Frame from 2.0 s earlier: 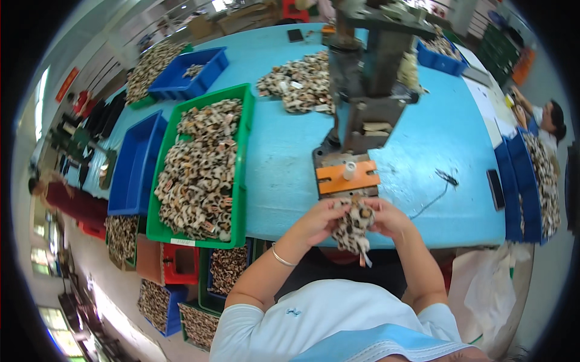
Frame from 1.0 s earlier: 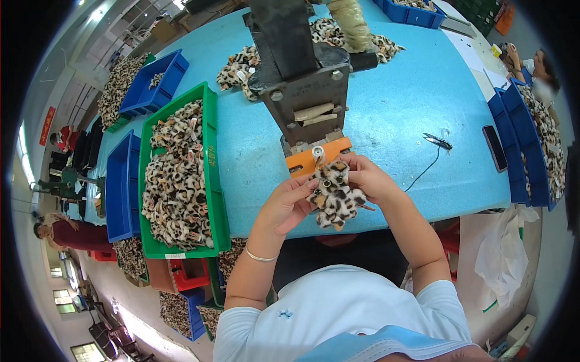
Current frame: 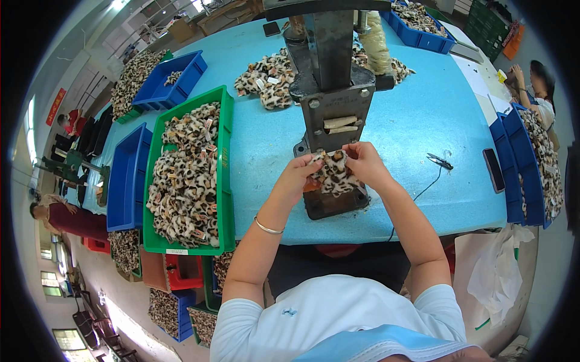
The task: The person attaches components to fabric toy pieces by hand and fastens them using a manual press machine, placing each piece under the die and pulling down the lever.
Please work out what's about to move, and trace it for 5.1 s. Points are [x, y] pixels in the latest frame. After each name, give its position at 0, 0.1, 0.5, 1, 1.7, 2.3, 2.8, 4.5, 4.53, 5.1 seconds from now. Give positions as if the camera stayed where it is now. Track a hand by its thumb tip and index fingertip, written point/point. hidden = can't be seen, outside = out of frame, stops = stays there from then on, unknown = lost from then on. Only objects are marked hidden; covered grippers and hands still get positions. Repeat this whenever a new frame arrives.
leopard-print plush toy piece: [334, 172] [335, 172] [332, 177] [333, 174] [336, 165] [334, 171] [331, 177] [341, 202] [342, 201] [334, 172]
left hand: [320, 161]/[327, 161] [320, 158]/[326, 160] [317, 159]/[316, 158] [340, 169]/[335, 156] [342, 167]/[333, 156] [336, 166]/[320, 153] [319, 159]/[318, 166] [343, 213]/[340, 196] [344, 212]/[341, 197] [332, 169]/[327, 163]
right hand: [342, 156]/[340, 155] [342, 157]/[339, 156] [343, 163]/[341, 160] [333, 156]/[334, 157] outside outside [332, 159]/[335, 166] [349, 204]/[347, 196] [350, 204]/[349, 197] [341, 170]/[343, 158]

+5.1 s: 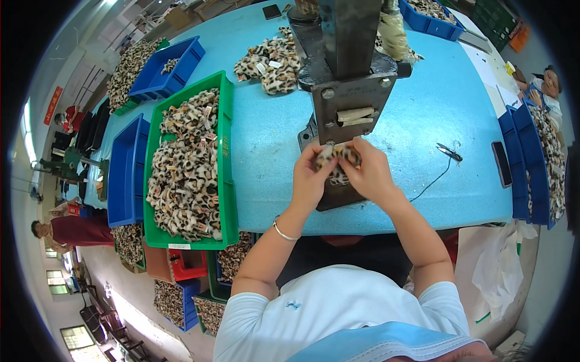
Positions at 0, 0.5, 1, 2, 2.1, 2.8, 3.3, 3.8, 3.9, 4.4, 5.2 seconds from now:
leopard-print plush toy piece: [338, 163] [342, 170] [341, 168] [340, 162] [341, 162] [336, 184] [342, 212] [348, 195] [349, 195] [347, 194] [345, 205]
tape-wrapped press lever: [392, 32] [392, 32] [392, 32] [397, 17] [393, 15] [387, 5] stops
left hand: [336, 159]/[330, 153] [324, 151]/[329, 150] [342, 159]/[333, 147] [340, 156]/[330, 145] [340, 156]/[330, 144] [328, 165]/[328, 162] [333, 200]/[335, 198] [337, 179]/[336, 178] [336, 180]/[335, 179] [340, 200]/[339, 186] [334, 190]/[336, 183]
right hand: [346, 161]/[348, 148] [344, 151]/[346, 144] [341, 143]/[342, 143] unknown

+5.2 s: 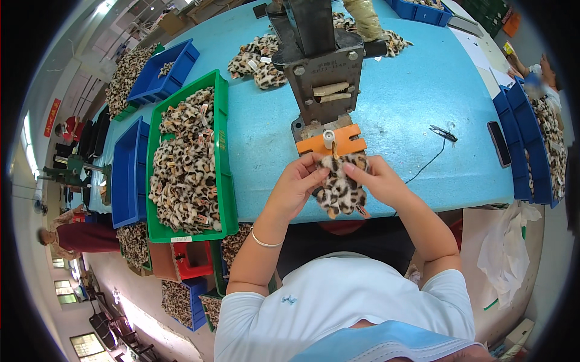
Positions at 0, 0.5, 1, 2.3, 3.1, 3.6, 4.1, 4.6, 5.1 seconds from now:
leopard-print plush toy piece: [340, 186] [339, 184] [346, 175] [349, 136] [349, 126] [349, 120] [343, 136] [345, 136] [341, 142]
left hand: [328, 170]/[330, 164] [334, 185]/[331, 173] [335, 191]/[337, 184] [346, 138]/[335, 130] [348, 134]/[338, 122] [350, 133]/[339, 122] [347, 134]/[336, 123] [347, 140]/[335, 128] [338, 143]/[327, 130]
right hand: [344, 169]/[341, 173] [346, 187]/[346, 170] [356, 182]/[354, 174] [351, 129]/[353, 122] [339, 111]/[344, 120] [346, 108]/[344, 107] [338, 116]/[338, 117] [366, 104]/[361, 97] [406, 26]/[396, 20]

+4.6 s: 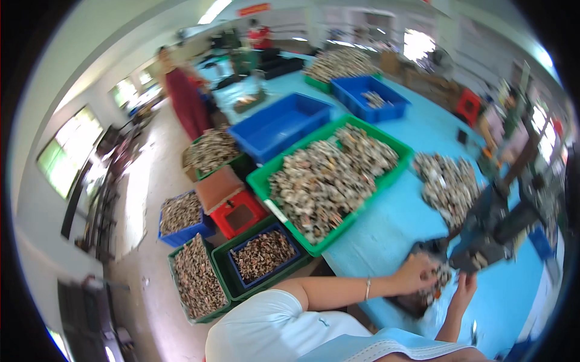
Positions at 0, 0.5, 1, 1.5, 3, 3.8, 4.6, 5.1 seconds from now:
leopard-print plush toy piece: hidden hidden hidden hidden hidden [477, 288] [397, 297] [408, 305]
tape-wrapped press lever: [520, 224] [520, 224] [523, 222] [537, 228] [520, 229] stops
left hand: [433, 280]/[435, 266] [428, 276]/[430, 262] [427, 275]/[428, 260] [430, 275]/[430, 260] [359, 181]/[360, 162] [411, 298]/[414, 301] [375, 256]/[370, 239] [210, 183]/[176, 177]
right hand: [463, 270]/[464, 263] [526, 248]/[525, 239] unknown

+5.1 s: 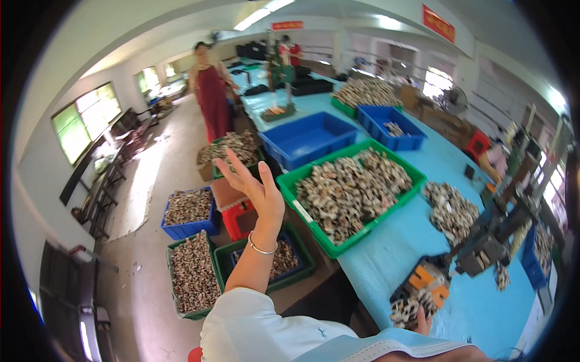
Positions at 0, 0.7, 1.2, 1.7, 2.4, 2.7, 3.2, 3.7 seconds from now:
leopard-print plush toy piece: [412, 310] [414, 320] [422, 311] [422, 294] [422, 289] [420, 287] [426, 287] [428, 287]
left hand: [262, 164]/[229, 153] [418, 309]/[422, 303] [415, 306]/[423, 306] [424, 279]/[425, 282] [427, 270]/[424, 273] [430, 275]/[432, 271] [430, 283]/[435, 272] [430, 284]/[434, 274]
right hand: [418, 307]/[422, 298] [426, 325]/[422, 315] [428, 313]/[425, 305] [426, 289]/[426, 289] [434, 285]/[434, 284] [433, 286]/[434, 283] [438, 274]/[435, 276] [450, 277]/[452, 276]

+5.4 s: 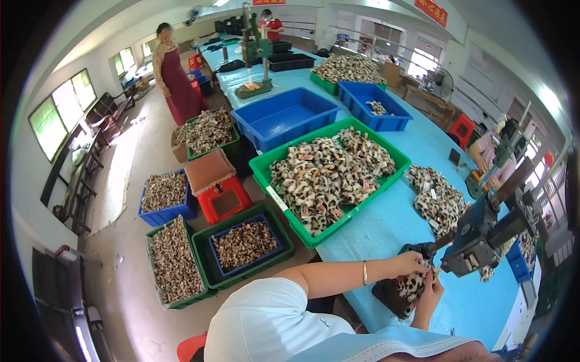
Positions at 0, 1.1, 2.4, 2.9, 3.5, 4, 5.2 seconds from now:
leopard-print plush toy piece: [412, 283] [403, 291] [409, 288] [410, 283] [414, 288] [416, 286] [398, 303]
tape-wrapped press lever: [506, 243] [506, 243] [506, 243] [506, 243] [513, 278] [518, 242] [518, 242]
left hand: [428, 271]/[421, 273] [397, 288]/[400, 281] [414, 273]/[416, 269] [415, 280]/[417, 271] [418, 283]/[420, 272] [414, 269]/[414, 260] [405, 288]/[407, 286]
right hand: [431, 274]/[424, 277] [404, 300]/[414, 295] [422, 279]/[426, 277] [499, 266]/[503, 263] unknown

